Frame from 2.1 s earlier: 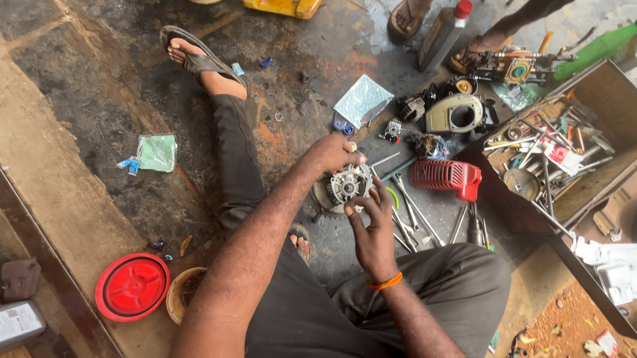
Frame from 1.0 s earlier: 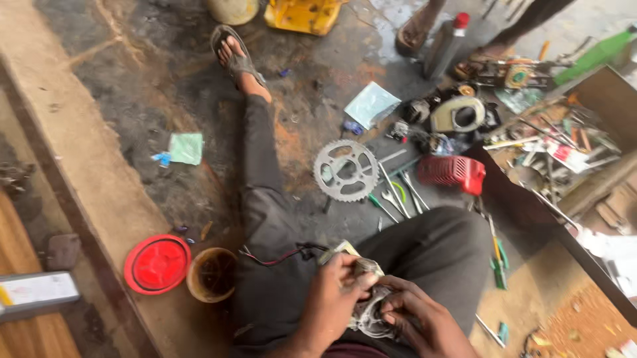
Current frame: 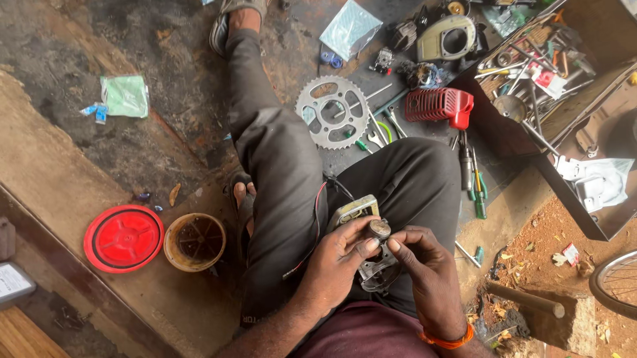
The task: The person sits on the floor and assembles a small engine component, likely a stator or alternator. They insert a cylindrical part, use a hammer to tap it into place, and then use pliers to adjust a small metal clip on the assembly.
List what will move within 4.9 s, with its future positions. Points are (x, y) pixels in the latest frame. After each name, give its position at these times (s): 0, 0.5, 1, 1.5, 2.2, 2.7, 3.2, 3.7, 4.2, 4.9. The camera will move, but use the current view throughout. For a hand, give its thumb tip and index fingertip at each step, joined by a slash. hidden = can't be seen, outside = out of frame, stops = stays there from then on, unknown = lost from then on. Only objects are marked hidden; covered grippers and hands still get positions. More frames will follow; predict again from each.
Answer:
small metal engine assembly with piston and wires: (366, 244) (367, 244) (367, 240) (365, 241) (348, 250) (303, 254) (340, 244) (364, 233) (368, 234) (363, 235)
green-handled needle-nose pliers: (479, 181) (479, 181) (479, 181) (479, 181) (479, 181) (479, 181) (479, 185) (478, 183) (538, 237) (496, 286)
left hand: (374, 240)/(380, 219) (378, 240)/(381, 214) (384, 249)/(385, 211) (384, 245)/(382, 206) (353, 250)/(350, 212) (301, 247)/(297, 214) (346, 243)/(341, 207) (382, 234)/(377, 193) stops
right hand: (394, 246)/(391, 241) (395, 244)/(391, 242) (392, 240)/(393, 243) (396, 248)/(396, 237) (433, 270)/(454, 234) (441, 256)/(421, 241) (484, 185)/(485, 180) (469, 166)/(471, 181) (545, 242)/(521, 234) (495, 308)/(479, 293)

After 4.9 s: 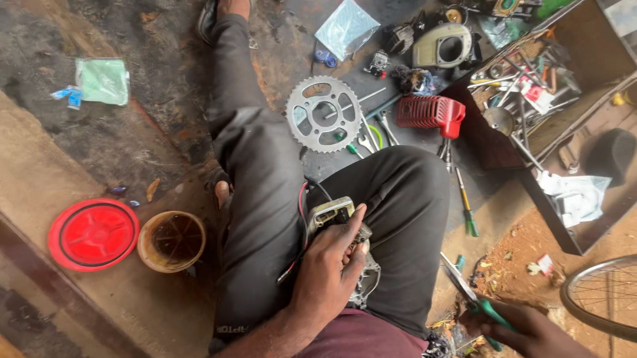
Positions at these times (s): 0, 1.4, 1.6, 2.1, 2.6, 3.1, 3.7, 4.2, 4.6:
green-handled needle-nose pliers: (476, 300) (431, 294) (437, 297) (434, 300) (430, 286) (418, 265) (421, 256) (420, 272) (422, 286)
left hand: (366, 249)/(363, 204) (377, 261)/(376, 213) (379, 266)/(377, 217) (381, 275)/(380, 223) (383, 262)/(383, 212) (378, 247)/(378, 211) (377, 246)/(379, 213) stops
right hand: (474, 325)/(459, 308) (439, 299)/(440, 324) (443, 300)/(448, 328) (435, 300)/(449, 338) (441, 287)/(446, 329) (413, 277)/(437, 299) (433, 289)/(448, 279) (424, 299)/(447, 301) (431, 275)/(435, 316)

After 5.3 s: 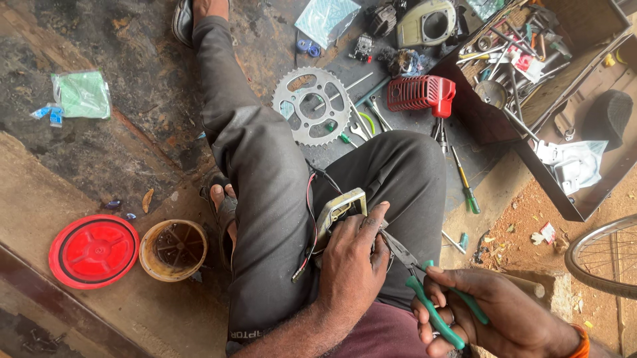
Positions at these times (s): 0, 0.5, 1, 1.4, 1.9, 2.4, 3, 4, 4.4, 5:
green-handled needle-nose pliers: (418, 272) (414, 277) (411, 274) (410, 275) (416, 273) (432, 249) (429, 254) (428, 258) (426, 245) (423, 240)
right hand: (436, 265)/(438, 299) (430, 272)/(432, 302) (427, 271)/(425, 300) (426, 270)/(424, 299) (425, 261)/(441, 296) (429, 244)/(464, 283) (428, 258)/(452, 297) (427, 261)/(443, 301) (417, 247)/(455, 284) (442, 260)/(456, 239)

